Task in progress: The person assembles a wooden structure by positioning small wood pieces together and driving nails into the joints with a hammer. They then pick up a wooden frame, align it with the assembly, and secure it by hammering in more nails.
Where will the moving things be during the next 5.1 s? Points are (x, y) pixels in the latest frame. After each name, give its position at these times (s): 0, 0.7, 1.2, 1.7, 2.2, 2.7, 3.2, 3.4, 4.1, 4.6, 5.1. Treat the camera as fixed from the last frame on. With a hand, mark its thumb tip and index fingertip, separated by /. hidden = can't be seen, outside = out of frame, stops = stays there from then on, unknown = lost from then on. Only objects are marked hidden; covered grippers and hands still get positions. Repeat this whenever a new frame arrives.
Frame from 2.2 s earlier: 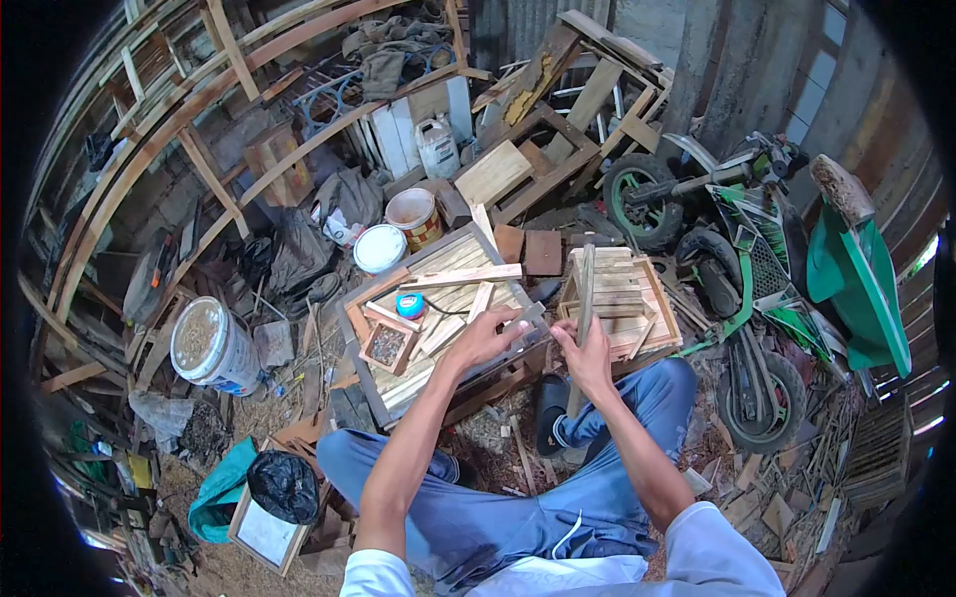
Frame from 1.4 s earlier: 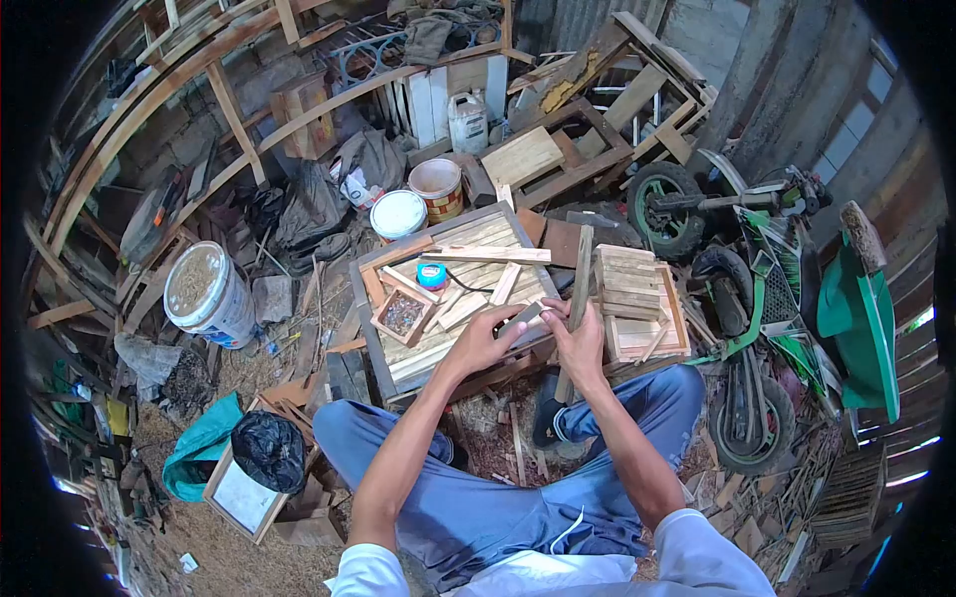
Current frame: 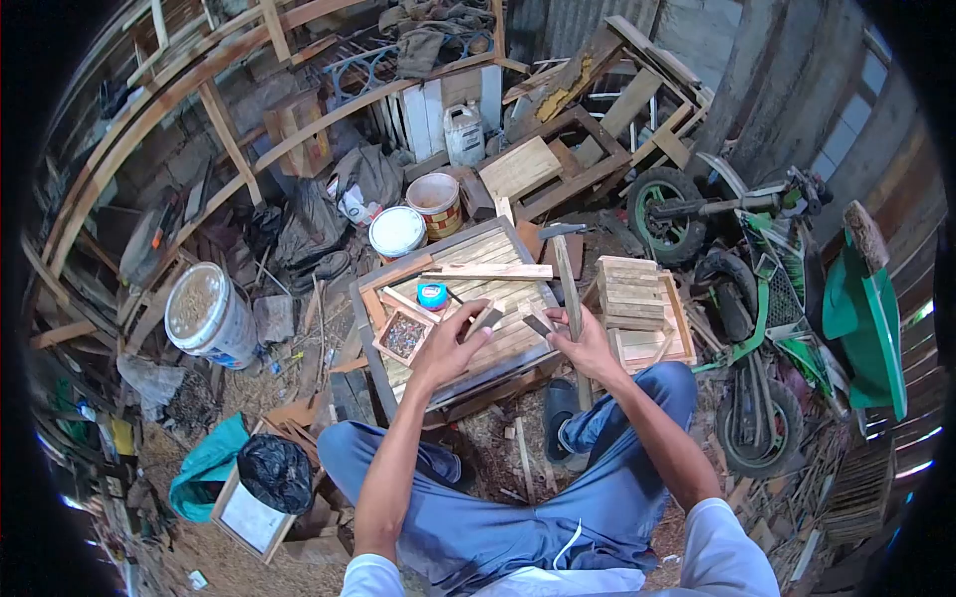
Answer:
wooden-handled hammer: (574, 306) (582, 298) (583, 302) (588, 305) (589, 304) (588, 306) (590, 310) (589, 313) (587, 317) (585, 320) (612, 326)
short wood strip with dark edge: (481, 322) (516, 299) (523, 295) (521, 291) (523, 290) (531, 291) (537, 295) (540, 302) (556, 308) stops
short pale wood strip: (538, 324) (553, 309) (554, 306) (554, 305) (554, 303) (558, 306) (562, 310) (564, 314) (568, 318) (568, 318) (578, 324)
left hand: (488, 333)/(483, 309) (531, 311)/(523, 290) (538, 297)/(530, 292) (534, 295)/(528, 297) (537, 295)/(530, 291) (545, 297)/(536, 289) (550, 303)/(537, 290) (554, 311)/(540, 295) (566, 318)/(553, 296) stops
right hand: (550, 338)/(558, 316) (569, 325)/(572, 305) (568, 322)/(570, 306) (571, 321)/(570, 305) (571, 319)/(570, 302) (571, 323)/(574, 308) (575, 326)/(577, 310) (575, 330)/(580, 318) (577, 333)/(583, 323) (575, 335)/(581, 325) (606, 327)/(607, 332)

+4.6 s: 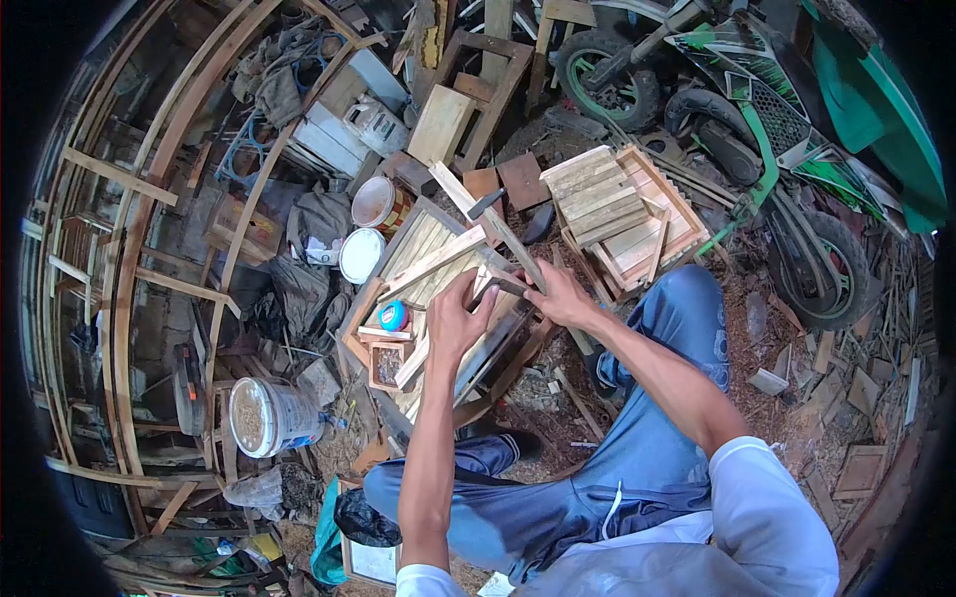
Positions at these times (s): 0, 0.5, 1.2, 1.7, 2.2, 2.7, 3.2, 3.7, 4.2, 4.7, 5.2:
wooden-handled hammer: (532, 270) (554, 271) (567, 326) (569, 327) (567, 323) (535, 259) (558, 294) (571, 324) (560, 294) (567, 314) (563, 307)
short wood strip with dark edge: (482, 284) (482, 288) (492, 286) (495, 285) (490, 281) (493, 283) (496, 288) stops
left hand: (496, 289)/(476, 274) (497, 294)/(477, 275) (504, 296)/(488, 280) (506, 298)/(489, 283) (501, 294)/(484, 287) (503, 296)/(486, 285) (507, 298)/(490, 292) (509, 294)/(491, 290) (510, 299)/(493, 289) (513, 299)/(495, 280) (511, 299)/(494, 280)
right hand: (528, 293)/(530, 278) (543, 279)/(553, 279) (568, 341)/(582, 329) (570, 346)/(585, 334) (566, 337)/(579, 326) (523, 287)/(534, 270) (544, 310)/(559, 302) (573, 339)/(590, 328) (559, 333)/(581, 323) (572, 329)/(590, 320) (568, 335)/(587, 327)

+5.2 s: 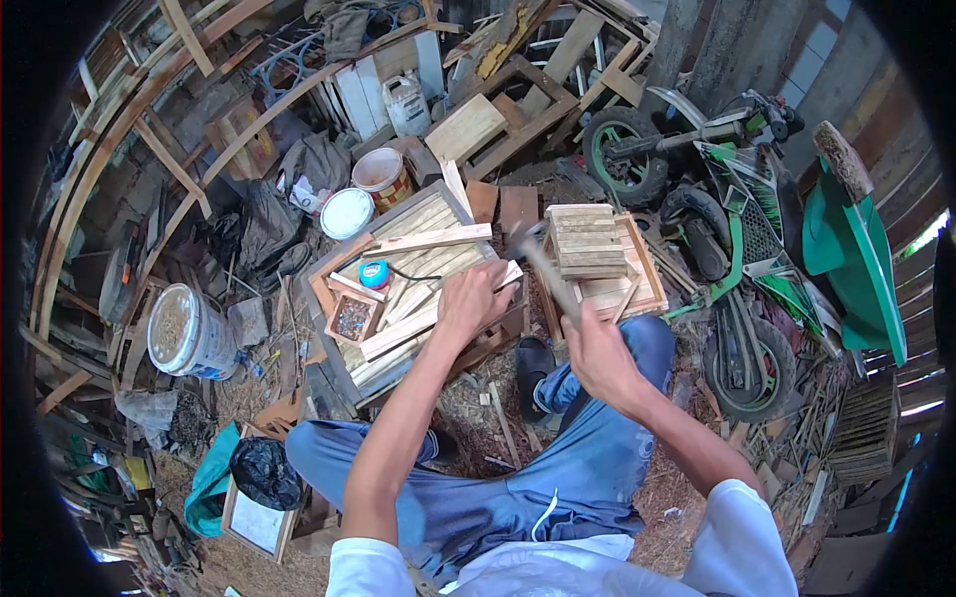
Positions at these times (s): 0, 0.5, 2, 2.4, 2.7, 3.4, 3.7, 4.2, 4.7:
wooden-handled hammer: (569, 304) (573, 303) (549, 360) (559, 352) (556, 348) (539, 300) (538, 297) (543, 321) (545, 317)
short wood strip with dark edge: (509, 275) (509, 276) (442, 291) (479, 278) stops
short pale wood strip: hidden hidden (458, 301) (493, 292) (497, 285) hidden hidden hidden hidden
left hand: (516, 289)/(504, 269) (514, 291)/(502, 273) (451, 308)/(436, 288) (486, 292)/(472, 272) stops
right hand: (568, 327)/(581, 327) (574, 321)/(586, 320) (542, 374)/(553, 371) (550, 359)/(557, 356) (549, 358)/(557, 357) (534, 330)/(551, 328) (536, 324)/(553, 321) (544, 335)/(558, 332) (547, 338)/(560, 337)

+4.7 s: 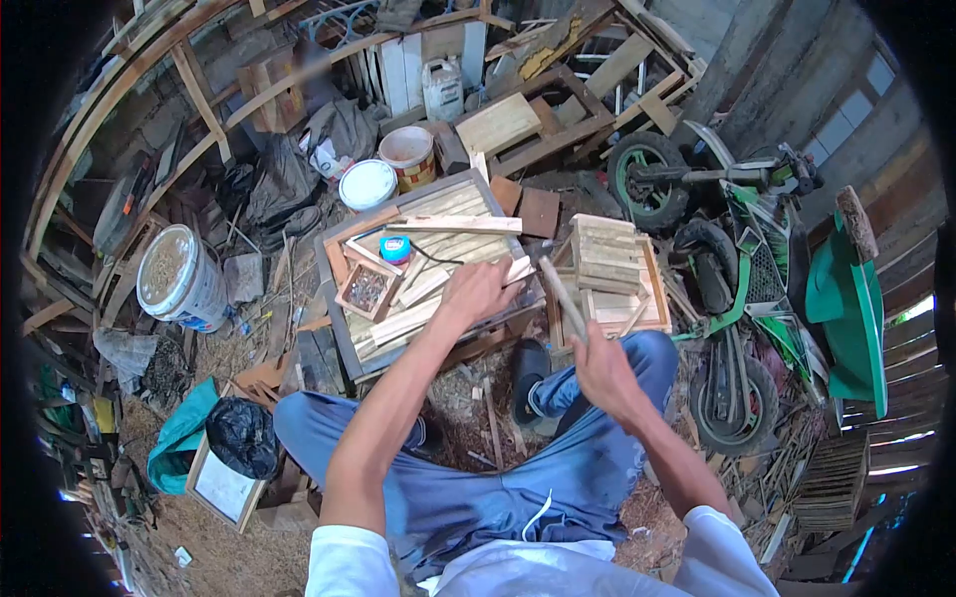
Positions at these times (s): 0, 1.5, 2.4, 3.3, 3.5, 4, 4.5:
wooden-handled hammer: (575, 318) (568, 313) (568, 323) (593, 284) (577, 323) (570, 320) (589, 288)
right hand: (575, 339)/(586, 340) (570, 337)/(582, 338) (566, 336)/(578, 336) (589, 318)/(598, 317) (576, 337)/(586, 336) (568, 334)/(578, 335) (585, 318)/(597, 317)

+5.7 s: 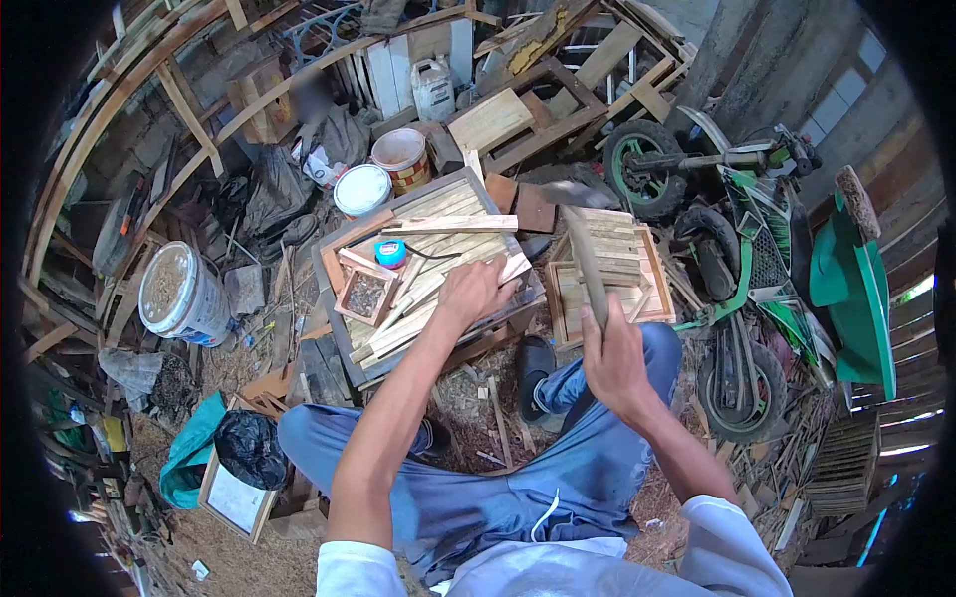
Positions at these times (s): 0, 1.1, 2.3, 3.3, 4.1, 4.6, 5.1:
wooden-handled hammer: (595, 287) (590, 278) (598, 278) (571, 312) (569, 303) (605, 329) (616, 349)
left hand: (515, 283)/(496, 271) (515, 284)/(497, 269) (512, 281)/(493, 267) (513, 278)/(494, 265) (517, 283)/(496, 270) (504, 274)/(481, 265) (535, 277)/(508, 258)
right hand: (579, 314)/(592, 317) (586, 309)/(597, 315) (594, 304)/(604, 309) (571, 321)/(583, 324) (570, 322)/(579, 321) (601, 352)/(605, 356) (611, 366)/(612, 369)

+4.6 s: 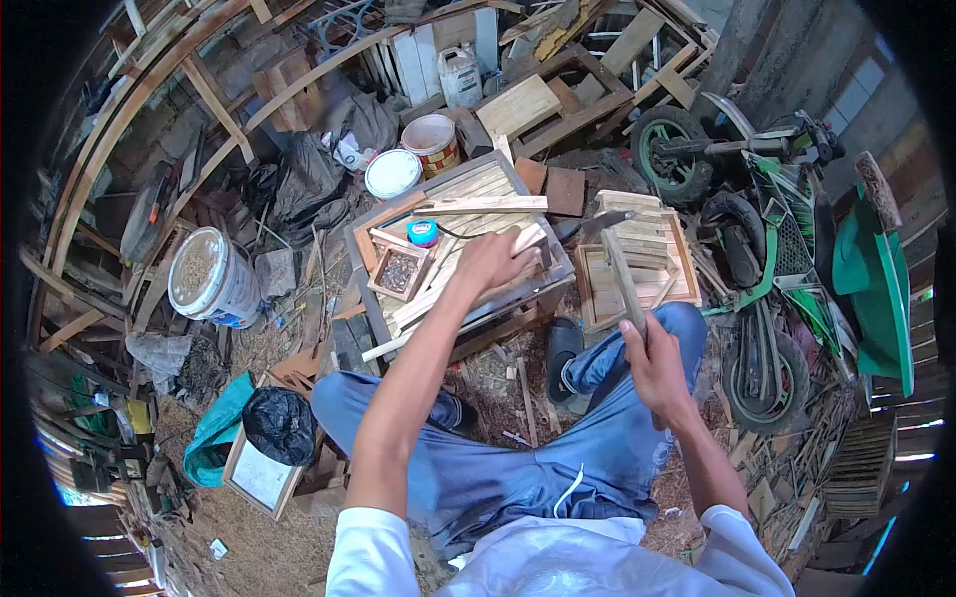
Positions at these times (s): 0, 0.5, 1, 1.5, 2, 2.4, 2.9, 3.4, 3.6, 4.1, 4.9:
wooden-handled hammer: (632, 303) (642, 323) (642, 338) (625, 295) (639, 277) (637, 278) (633, 285) (619, 295) (648, 279) (643, 267) (599, 235)
short wood strip with dark edge: (527, 239) (552, 235) (568, 241) (570, 248) (573, 246) (571, 247) (571, 246) (569, 247) (570, 246) (555, 241) (508, 241)
short pale wood strip: hidden hidden hidden hidden hidden hidden hidden hidden hidden (578, 261) (554, 250)
left hand: (535, 251)/(512, 242) (564, 252)/(538, 235) (574, 257)/(551, 240) (570, 263)/(550, 247) (571, 263)/(553, 245) (570, 263)/(552, 246) (571, 263)/(553, 244) (572, 260)/(553, 244) (571, 262)/(553, 244) (569, 263)/(552, 236) (519, 250)/(532, 229)
right hand: (627, 325)/(631, 330) (637, 339)/(638, 343) (636, 351)/(638, 358) (623, 311)/(632, 317) (635, 300)/(644, 305) (633, 304)/(643, 307) (631, 307)/(639, 311) (618, 316)/(628, 315) (629, 304)/(636, 305) (623, 292)/(635, 275) (564, 268)/(580, 258)

